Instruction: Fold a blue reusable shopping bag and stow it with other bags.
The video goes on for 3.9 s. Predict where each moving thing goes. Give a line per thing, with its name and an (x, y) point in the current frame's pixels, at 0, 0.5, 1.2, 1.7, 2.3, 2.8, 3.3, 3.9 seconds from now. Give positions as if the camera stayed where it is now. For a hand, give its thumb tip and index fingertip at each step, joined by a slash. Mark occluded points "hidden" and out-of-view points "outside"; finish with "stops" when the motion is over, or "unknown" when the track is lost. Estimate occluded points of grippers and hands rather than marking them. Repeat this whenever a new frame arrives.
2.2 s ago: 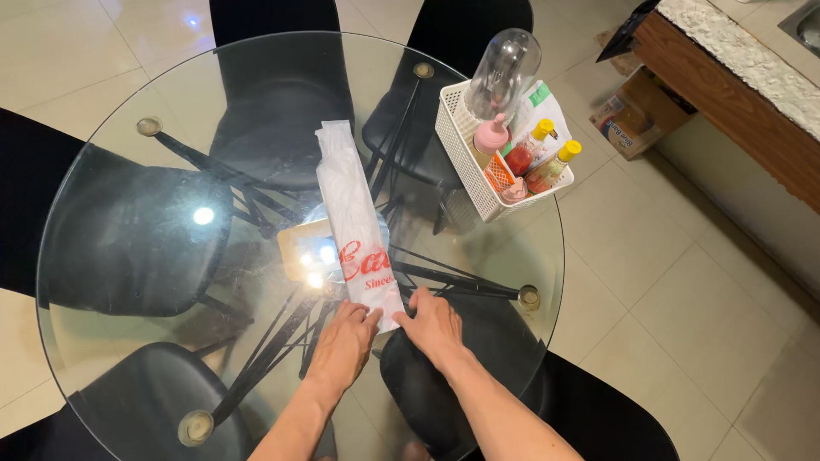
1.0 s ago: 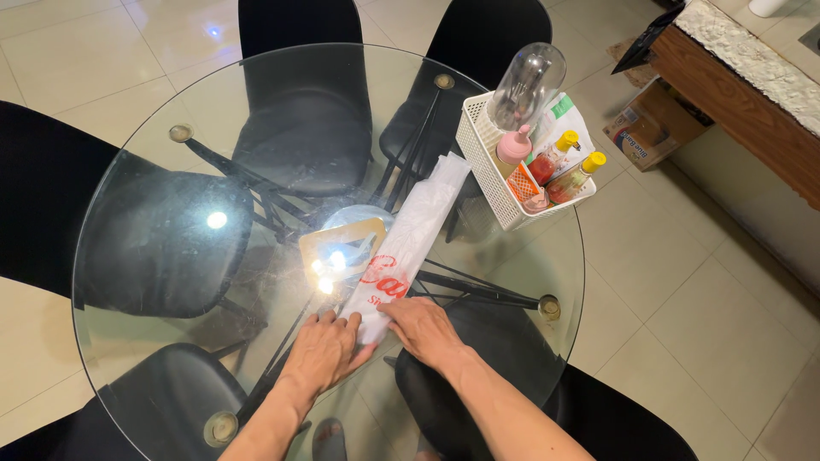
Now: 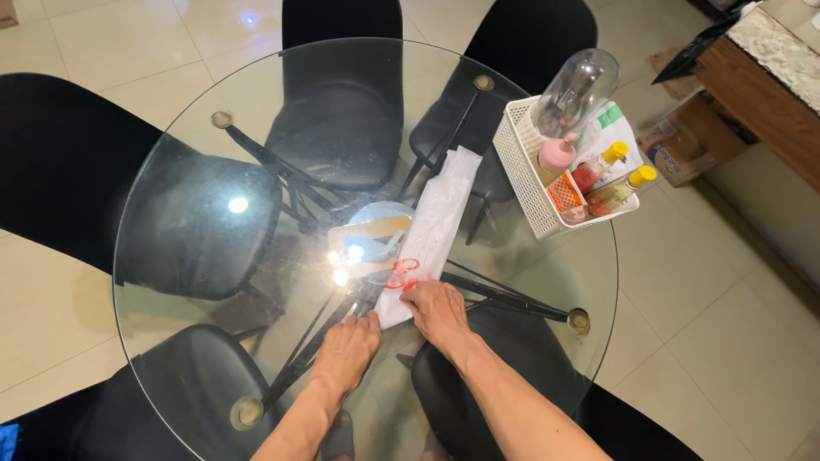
white plastic bag with red print: (429, 238) (411, 237) (395, 232) (387, 234) (374, 245) (358, 267) (352, 262) (371, 253)
left hand: (355, 345)/(367, 314) (383, 347)/(386, 328) (393, 361)/(401, 322) (379, 304)/(386, 289) (386, 296)/(392, 288) (386, 324)/(386, 319) (391, 319)/(384, 319) (402, 326)/(406, 296)
right hand: (407, 303)/(405, 300) (418, 315)/(408, 311) (427, 332)/(406, 320) (418, 309)/(406, 293) (433, 306)/(428, 297) (419, 352)/(422, 306) (433, 312)/(428, 303) (436, 309)/(419, 291)

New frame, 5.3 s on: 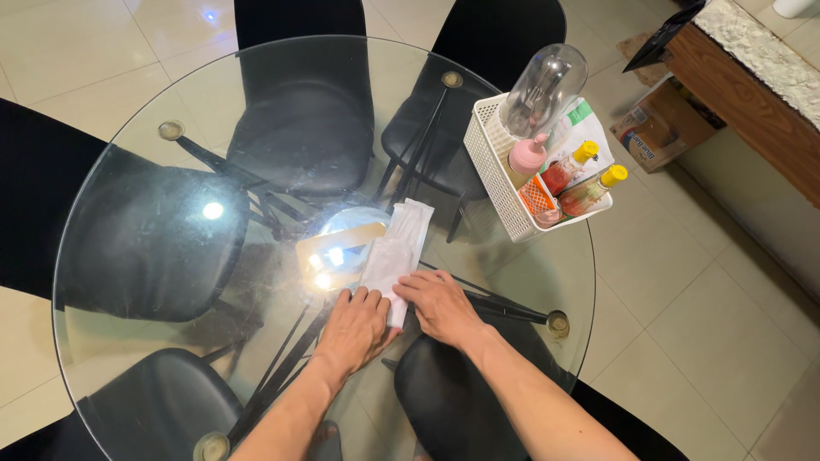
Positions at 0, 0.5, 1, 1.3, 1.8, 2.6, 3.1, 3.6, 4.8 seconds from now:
white plastic bag with red print: (393, 260) (393, 255) (392, 255) (388, 255) (384, 256) (388, 263) (376, 291) (385, 315) (391, 301)
left hand: (398, 331)/(382, 308) (365, 295)/(358, 277) (377, 316)/(369, 285) (381, 317)/(369, 308) (371, 326)/(378, 308) (374, 287)/(375, 285) (364, 306)/(339, 239) (367, 317)/(374, 298) (388, 313)/(376, 279)
right hand: (419, 307)/(397, 288) (404, 278)/(401, 272) (404, 281)/(398, 279) (407, 297)/(393, 285) (402, 303)/(393, 288) (400, 304)/(394, 293) (405, 301)/(408, 275) (408, 307)/(402, 294) (396, 311)/(410, 275)

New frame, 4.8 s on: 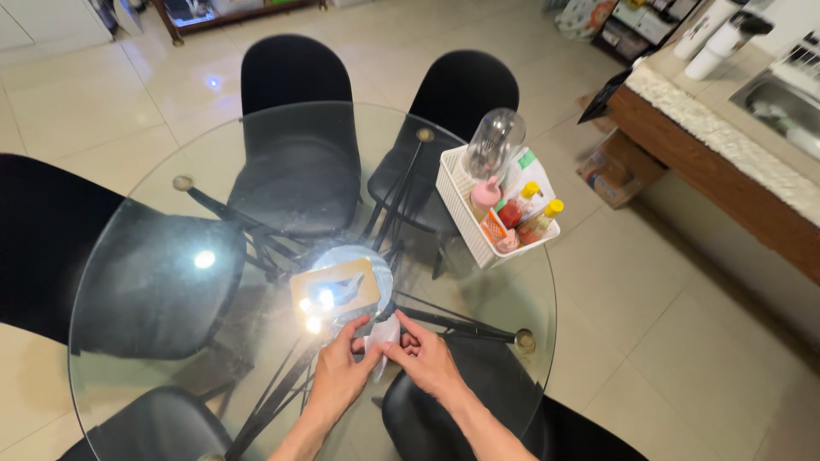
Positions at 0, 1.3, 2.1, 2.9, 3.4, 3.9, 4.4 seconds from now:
white plastic bag with red print: (382, 338) (370, 205) (374, 264) (414, 249) (414, 214) (407, 213) (409, 252)
left hand: (380, 349)/(366, 318) (345, 196)/(350, 181) (362, 207)/(368, 256) (401, 243)/(406, 259) (415, 180)/(434, 191) (421, 174)/(426, 197) (412, 258)/(416, 266)
right hand: (387, 347)/(398, 312) (384, 204)/(389, 199) (393, 241)/(386, 239) (405, 312)/(438, 194) (420, 216)/(417, 112) (410, 217)/(411, 133) (417, 241)/(420, 194)

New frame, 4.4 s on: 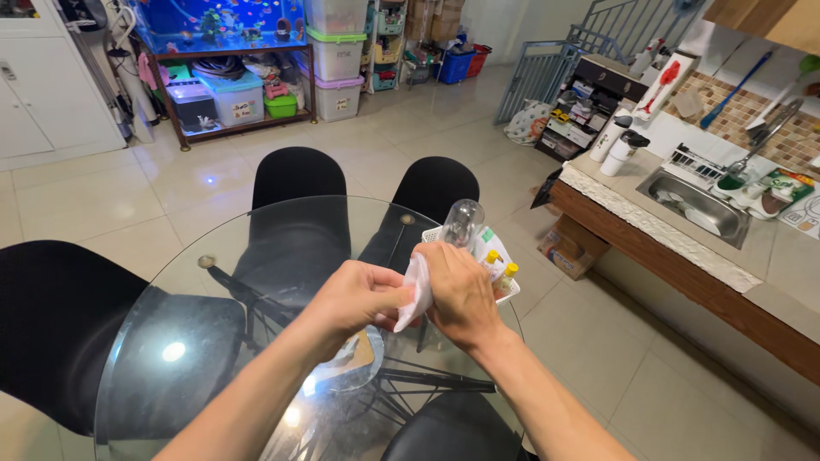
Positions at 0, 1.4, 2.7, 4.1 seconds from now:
white plastic bag with red print: (414, 292) (419, 313) (409, 296) (361, 400)
left hand: (416, 295)/(418, 303) (424, 308)/(406, 313) (396, 301)/(390, 299) outside
right hand: (418, 285)/(419, 253) (417, 313)/(422, 288) (420, 283)/(406, 292) (229, 415)/(229, 401)

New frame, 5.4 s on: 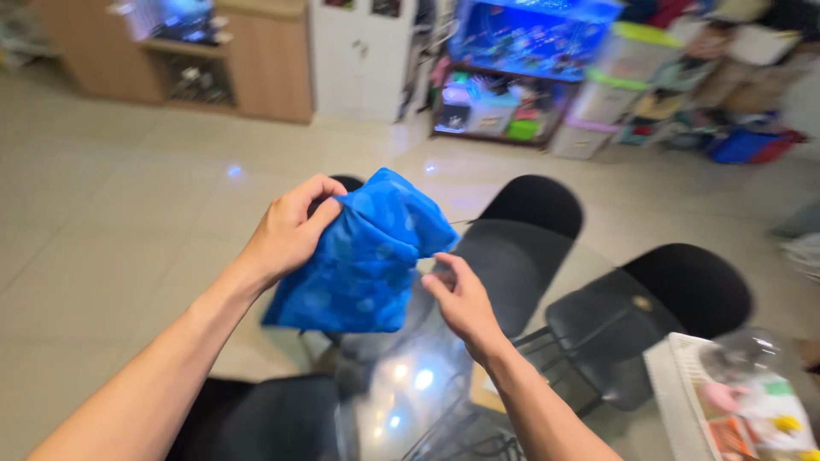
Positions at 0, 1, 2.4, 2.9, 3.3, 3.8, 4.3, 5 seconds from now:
blue polka-dot shopping bag: (359, 260) (510, 299) (503, 428) (497, 432) (479, 365) (502, 292) (544, 265) (595, 294)
left hand: (337, 204)/(343, 198) (529, 228)/(538, 220) (416, 418)/(454, 429) (429, 400)/(444, 411) (433, 272)/(448, 281) (516, 234)/(568, 225) (556, 196)/(618, 165) (527, 181)/(564, 181)
right hand: (422, 285)/(427, 260) (542, 267)/(559, 216) outside outside (779, 460)/(748, 438) (788, 336)/(791, 287) (539, 294)/(582, 281) (788, 310)/(784, 296)

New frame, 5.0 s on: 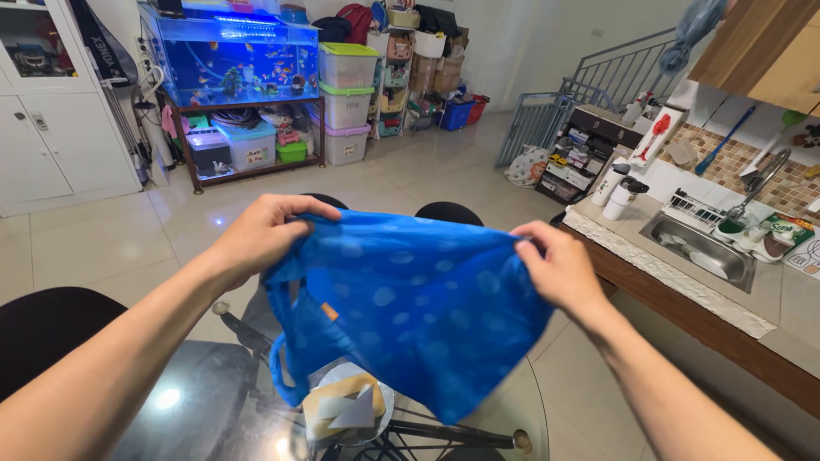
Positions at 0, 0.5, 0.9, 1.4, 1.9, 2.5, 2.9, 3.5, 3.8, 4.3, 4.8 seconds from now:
blue polka-dot shopping bag: (410, 305) (460, 326) (450, 343) (414, 366) (440, 358) (415, 357) (436, 371) (340, 267) (295, 245) (342, 448) (347, 456)
left hand: (307, 235)/(340, 221) (295, 261)/(344, 239) (296, 262)/(315, 254) (358, 285)/(380, 228) (398, 227)/(413, 227) (346, 274)/(345, 283) (338, 302)/(361, 304) (191, 147)/(218, 134) (62, 161)/(74, 155) outside (284, 405)/(274, 376)
right hand: (518, 247)/(512, 238) (548, 241)/(548, 244) (555, 272)/(561, 282) (486, 307)/(464, 275) (498, 348)/(487, 337) (517, 297)/(514, 295) (538, 304)/(542, 299) (504, 197)/(496, 188) (498, 207)/(496, 199) outside (398, 362)/(400, 337)

